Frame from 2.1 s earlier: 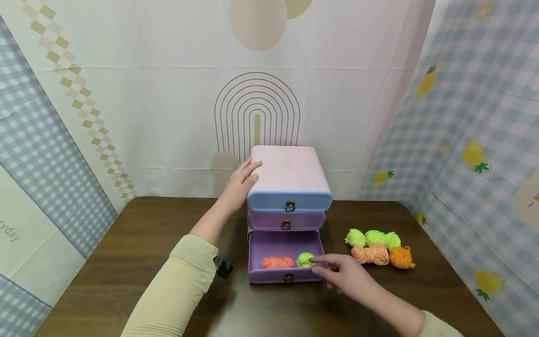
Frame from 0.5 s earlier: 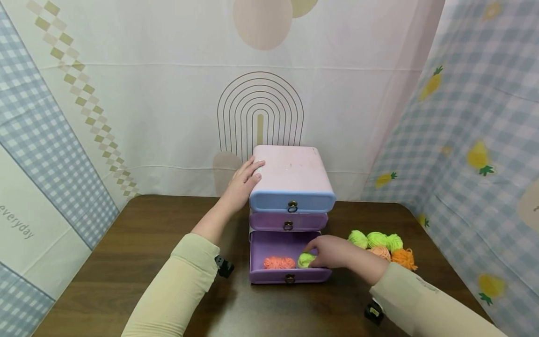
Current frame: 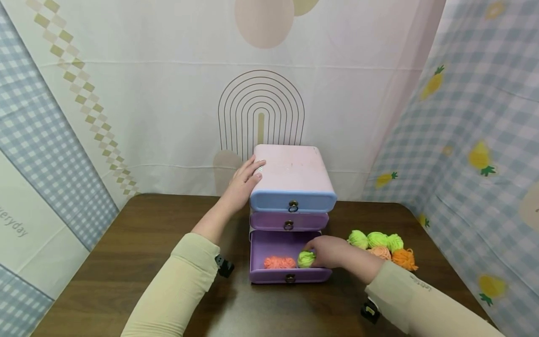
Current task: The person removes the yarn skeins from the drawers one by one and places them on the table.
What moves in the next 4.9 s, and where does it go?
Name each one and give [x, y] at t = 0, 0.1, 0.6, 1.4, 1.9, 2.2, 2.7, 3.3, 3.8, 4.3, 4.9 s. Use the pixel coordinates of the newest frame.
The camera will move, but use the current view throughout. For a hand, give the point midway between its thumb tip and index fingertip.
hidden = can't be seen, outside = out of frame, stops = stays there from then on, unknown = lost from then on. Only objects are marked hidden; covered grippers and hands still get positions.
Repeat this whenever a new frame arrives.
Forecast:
lime green yarn skein: [307, 258] [307, 258] [306, 254] [337, 247] [369, 265] [370, 271] [373, 273] stops
right hand: [309, 261] [309, 261] [305, 255] [335, 247] [367, 265] [371, 270] [375, 273] [377, 274] [383, 268] [361, 256] [303, 245]

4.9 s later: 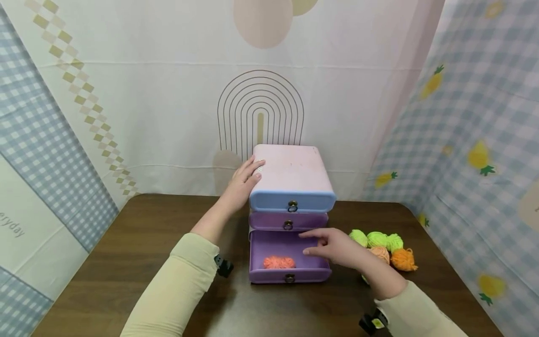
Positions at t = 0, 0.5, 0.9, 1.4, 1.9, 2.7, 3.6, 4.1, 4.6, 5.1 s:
coral pink yarn skein: [279, 263] [279, 263] [279, 263] [279, 263] [280, 262] [293, 253] [355, 253] [404, 270] [405, 278] [399, 276]
right hand: [302, 244] [287, 246] [285, 257] [288, 264] [289, 266] [302, 254] [362, 256] [410, 269] [411, 277] [405, 273]

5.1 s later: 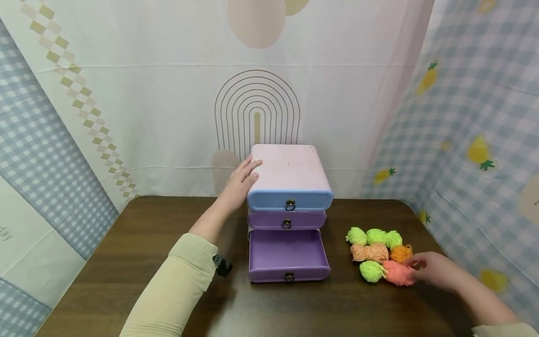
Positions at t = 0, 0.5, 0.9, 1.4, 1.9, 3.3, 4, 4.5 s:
right hand: [405, 270] [402, 261] [392, 260] [362, 263] [336, 275] [296, 288] [291, 285] [290, 285]

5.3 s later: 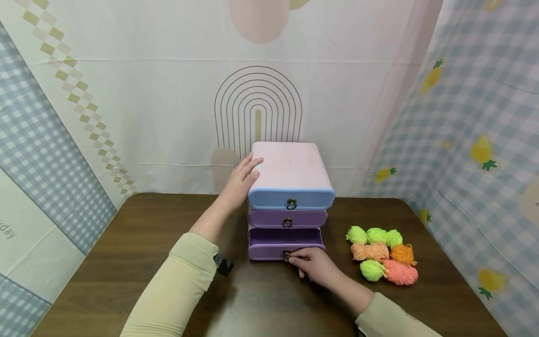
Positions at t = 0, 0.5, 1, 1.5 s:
purple drawer with ring pull: [286, 246] [285, 238] stops
right hand: [289, 260] [288, 245] stops

